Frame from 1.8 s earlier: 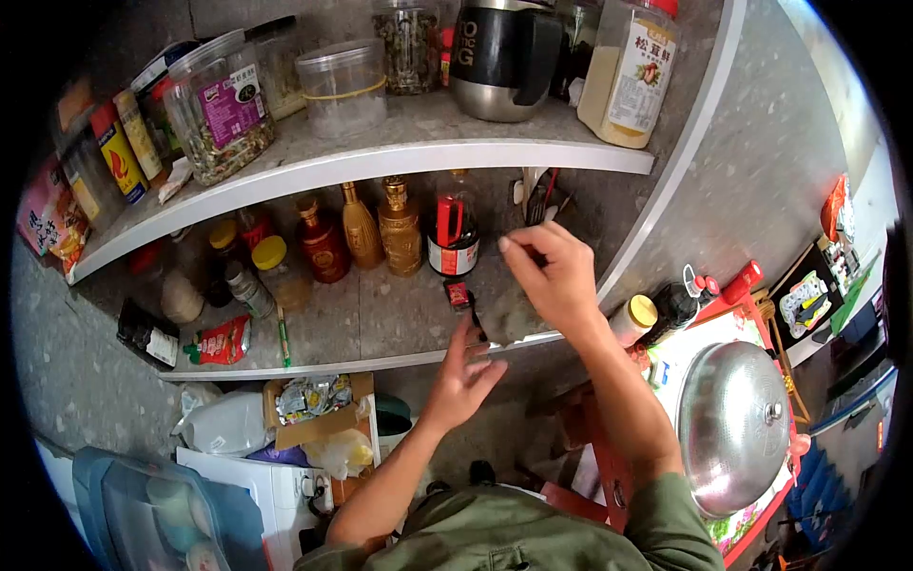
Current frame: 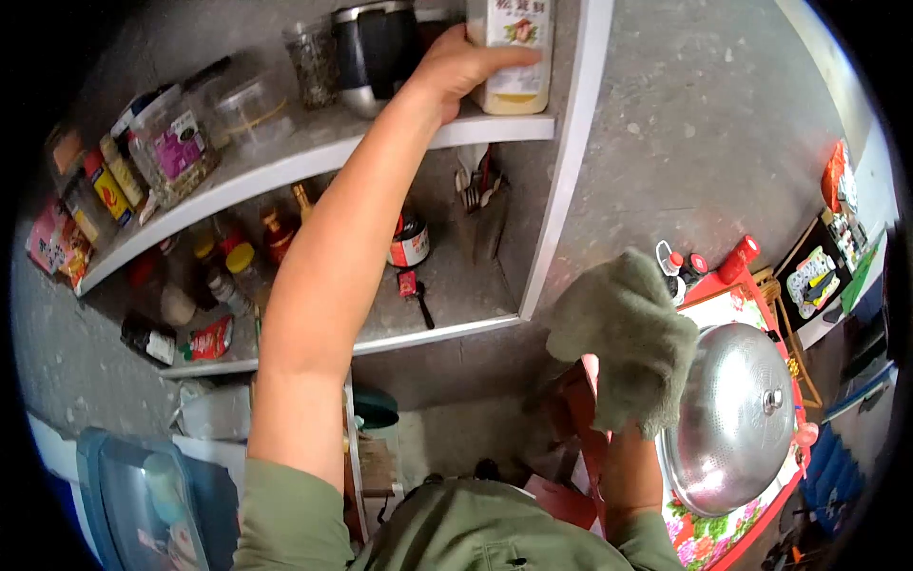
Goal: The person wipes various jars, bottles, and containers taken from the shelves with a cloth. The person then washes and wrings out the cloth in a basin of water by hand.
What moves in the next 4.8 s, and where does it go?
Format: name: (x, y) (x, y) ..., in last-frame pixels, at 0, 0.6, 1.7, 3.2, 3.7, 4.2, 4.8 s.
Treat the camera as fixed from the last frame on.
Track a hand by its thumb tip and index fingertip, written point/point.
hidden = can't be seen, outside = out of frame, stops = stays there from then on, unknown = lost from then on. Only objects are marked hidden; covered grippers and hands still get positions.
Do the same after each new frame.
green cloth: (625, 337) (495, 343) (511, 344) (488, 409) (464, 343) (483, 405) (497, 429)
seasoning bottle with red lid: (514, 46) (535, 220) (467, 424) (434, 463) (434, 372) (455, 358) (495, 368)
left hand: (540, 61)/(522, 40) (522, 296)/(496, 250) (478, 432)/(485, 367) (423, 447)/(444, 393) (412, 374)/(432, 360) (460, 400)/(424, 333) (469, 409)/(475, 339)
right hand: (610, 312)/(603, 298) (555, 270)/(636, 141) (565, 282)/(520, 251) (476, 360)/(428, 340) (491, 352)/(483, 312) (485, 360)/(459, 348) (487, 379)/(464, 372)

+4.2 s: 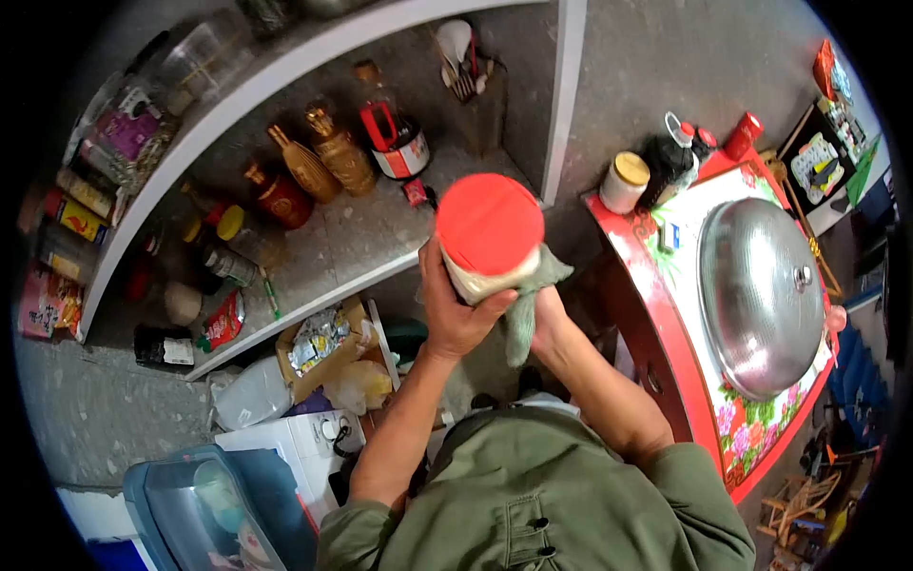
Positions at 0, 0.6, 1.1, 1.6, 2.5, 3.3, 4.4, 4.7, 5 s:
green cloth: (525, 303) (547, 325) (584, 304) (619, 320) (707, 358) (611, 327) (725, 334) (677, 363) (683, 319)
seasoning bottle with red lid: (491, 250) (542, 247) (547, 245) (633, 256) (709, 278) stops
black and steel lidded mug: outside outside outside outside outside outside (493, 207) (595, 308) (640, 360)
left hand: (511, 292)/(452, 228) (524, 299)/(509, 222) (566, 285)/(512, 227) (624, 293)/(601, 230) (693, 306)/(693, 263) outside (390, 287)/(443, 339) (625, 355)/(610, 375) (662, 373)/(635, 398)
right hand: (524, 245)/(492, 240) (527, 269)/(500, 267) (563, 244)/(542, 233) (603, 266)/(598, 257) (721, 349)/(716, 345) (596, 321)/(608, 292) (705, 317)/(717, 286) (646, 388)/(656, 320) (663, 344)/(645, 295)

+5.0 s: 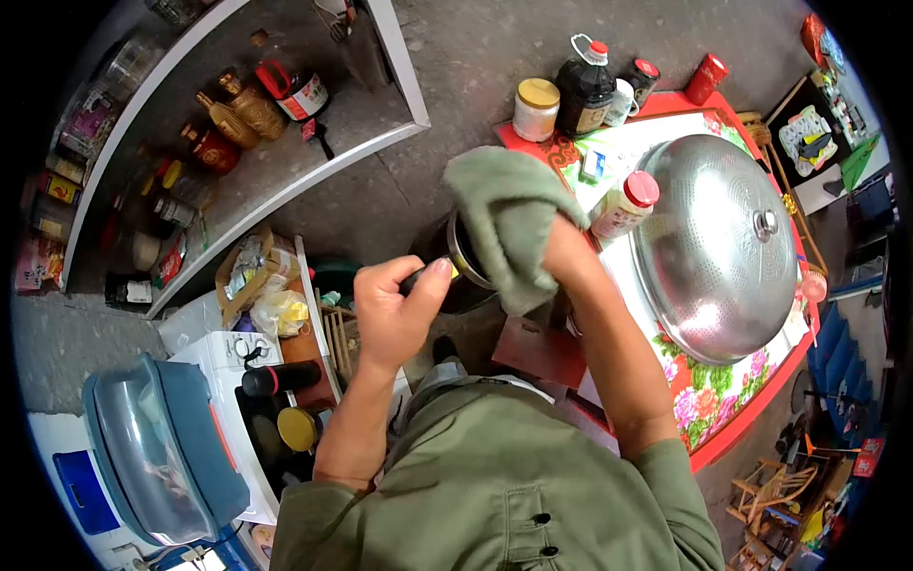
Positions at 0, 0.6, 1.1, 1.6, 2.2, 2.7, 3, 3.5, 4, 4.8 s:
green cloth: (511, 214) (545, 280) (523, 314) (535, 282) (558, 279) (575, 333) (595, 337) (626, 360) (643, 349) (619, 350)
black and steel lidded mug: (464, 264) (485, 312) (457, 275) (502, 208) (505, 211) (567, 259) (597, 276) (649, 310) (649, 279) (631, 268)
left hand: (446, 265)/(420, 295) (452, 276)/(432, 307) (383, 231)/(383, 266) (476, 265)/(486, 284) (452, 248)/(466, 267) (547, 319)/(552, 311) (582, 321)/(583, 321) (634, 346)/(619, 334) (641, 306)/(623, 311) (548, 239)/(548, 226)
right hand: (481, 243)/(451, 184) (492, 286)/(478, 252) (482, 274)/(485, 234) (485, 245)/(537, 200) (512, 247)/(547, 219) (572, 280)/(570, 284) (590, 304)/(593, 304) (631, 322)/(620, 315) (643, 335)/(639, 324) (608, 368)/(630, 315)

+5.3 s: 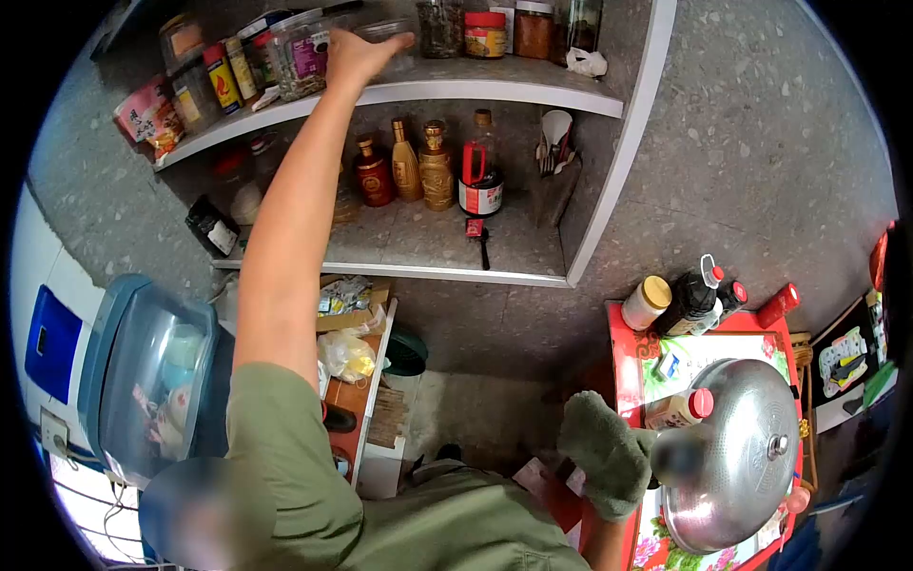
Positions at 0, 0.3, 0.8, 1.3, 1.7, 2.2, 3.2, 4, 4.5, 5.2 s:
green cloth: (605, 451) (600, 452) (596, 436) (587, 432) (572, 474) (634, 462) (633, 444) (631, 463) (635, 497) outside
clear plastic jar with yellow rubber band: (388, 46) (391, 46) (527, 374) (547, 404) (560, 424) (577, 464) (590, 447) (603, 442) (614, 467) (658, 536)
left hand: (408, 36)/(331, 23) (419, 48)/(393, 33) (539, 417)/(526, 337) (558, 477)/(570, 419) (575, 446)/(559, 396) (573, 437)/(598, 426) (578, 422)/(604, 438) (598, 471)/(602, 420) (613, 496)/(621, 442) (646, 558)/(664, 523)
right hand: (598, 467)/(616, 435) (580, 443)/(600, 415) (558, 402)/(575, 358) (580, 398)/(590, 366) (526, 470)/(574, 421) (617, 423)/(599, 396) (630, 400)/(600, 392) (621, 446)/(616, 430) (625, 473)/(630, 457) (643, 566)/(653, 558)

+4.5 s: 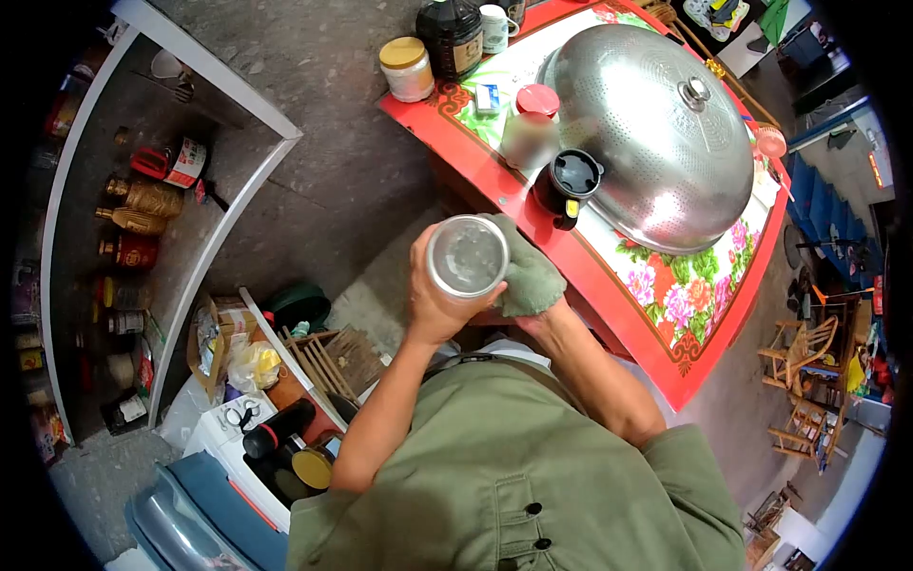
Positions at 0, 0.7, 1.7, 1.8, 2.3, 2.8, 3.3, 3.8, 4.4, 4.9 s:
green cloth: (526, 271) (637, 335) (591, 303) (557, 290) (395, 265) (347, 272) (287, 308) (326, 290) (374, 342) (382, 303)
clear plastic jar with yellow rubber band: (466, 258) (623, 280) hidden hidden (620, 249) stops
clear herb jar with purple label: hidden hidden hidden hidden hidden hidden (270, 302) (303, 342) (259, 307) (319, 306)
left hand: (504, 287)/(446, 227) (632, 313)/(620, 257) (480, 276)/(480, 260) (331, 239)/(326, 217) unknown
right hand: (481, 257)/(473, 232) (644, 316)/(650, 297) (518, 228)/(530, 201) (481, 226)/(492, 198) (348, 234)/(358, 201) (328, 267)/(327, 232) (258, 303)/(219, 256) (275, 259)/(273, 258) (355, 342)/(325, 305) (319, 260)/(318, 178)

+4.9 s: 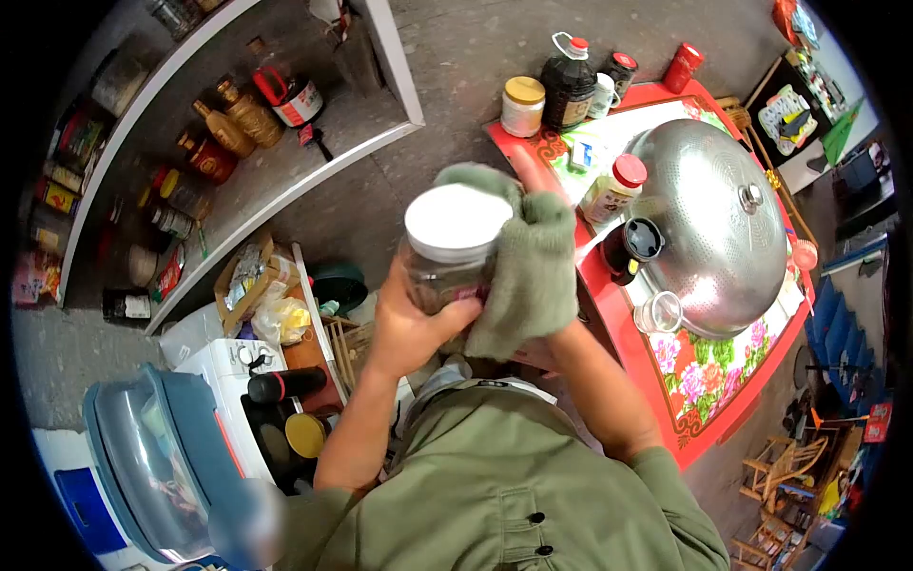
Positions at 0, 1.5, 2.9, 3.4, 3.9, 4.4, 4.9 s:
green cloth: (525, 264) (570, 285) (569, 313) (604, 297) (617, 300) (649, 391) (689, 457)
clear herb jar with purple label: (455, 254) (506, 219) (525, 250) (576, 222) (616, 309) (667, 323) (712, 364)
left hand: (475, 302)/(436, 232) (476, 230)/(465, 197) (539, 317)/(505, 214) (565, 260)/(509, 183) (582, 351)/(599, 256) (648, 360)/(663, 289) (702, 391)/(721, 342)
right hand: (498, 210)/(504, 154) (503, 281)/(549, 201) (521, 259)/(515, 237) (577, 266)/(600, 238) (573, 299)/(565, 291) (666, 340)/(653, 321) (714, 447)/(703, 439)

